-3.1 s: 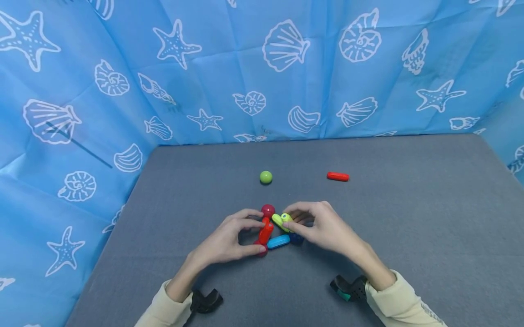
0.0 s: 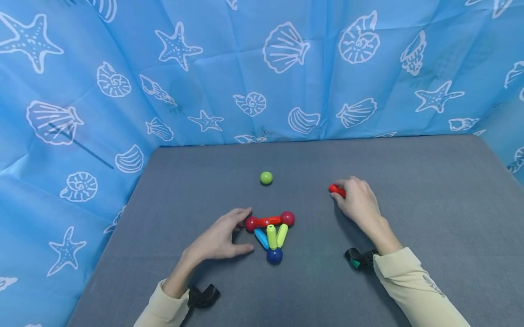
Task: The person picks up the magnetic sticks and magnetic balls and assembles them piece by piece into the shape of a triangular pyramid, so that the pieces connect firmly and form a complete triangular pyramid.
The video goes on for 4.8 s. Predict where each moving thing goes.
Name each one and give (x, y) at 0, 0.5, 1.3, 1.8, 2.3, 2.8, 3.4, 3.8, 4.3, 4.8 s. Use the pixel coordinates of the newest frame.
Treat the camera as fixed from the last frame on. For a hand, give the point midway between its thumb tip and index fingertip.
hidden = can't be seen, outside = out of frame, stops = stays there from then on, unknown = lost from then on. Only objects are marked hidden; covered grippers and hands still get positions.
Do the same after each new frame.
yellow-green magnetic stick: (272, 237) (272, 237) (263, 240) (263, 238) (262, 238) (258, 242) (256, 242) (256, 241) (257, 235) (261, 228)
red magnetic stick: (337, 191) (309, 197) (285, 223) (278, 228) (276, 230) (273, 231) (271, 232) (271, 232) (274, 228) (278, 224)
green magnetic ball: (266, 178) (266, 178) (266, 178) (266, 178) (266, 178) (266, 178) (266, 178) (265, 178) (277, 191) (285, 189)
left hand: (260, 228) (271, 230) (267, 232) (269, 227) (269, 228) (268, 232) unknown
right hand: (339, 189) (309, 199) (286, 227) (278, 230) (275, 231) (270, 231) (273, 184) (267, 181) (278, 193) (284, 191)

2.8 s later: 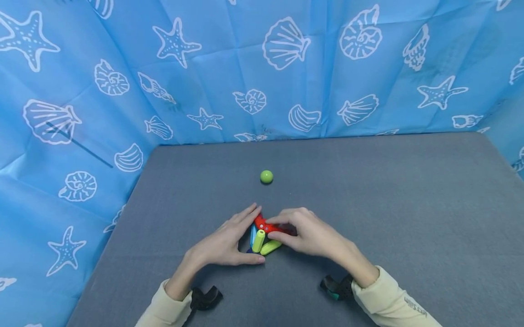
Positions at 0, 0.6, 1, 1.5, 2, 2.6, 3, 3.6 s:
triangular magnetic stick-and-ball frame: (266, 236) (266, 235) (265, 235) (266, 231) (271, 227) stops
yellow-green magnetic stick: (259, 241) (257, 240) (256, 240) (258, 234) (262, 227) stops
red magnetic stick: (274, 230) (272, 231) (272, 231) (274, 227) (279, 222) (284, 230) (281, 219) (281, 220)
green magnetic ball: (267, 176) (267, 176) (266, 176) (278, 189) (286, 188) (270, 208) (268, 214) (269, 214)
right hand: (271, 230) (274, 182) (267, 179) (279, 191) (285, 189) (269, 210) (267, 217) (267, 219)

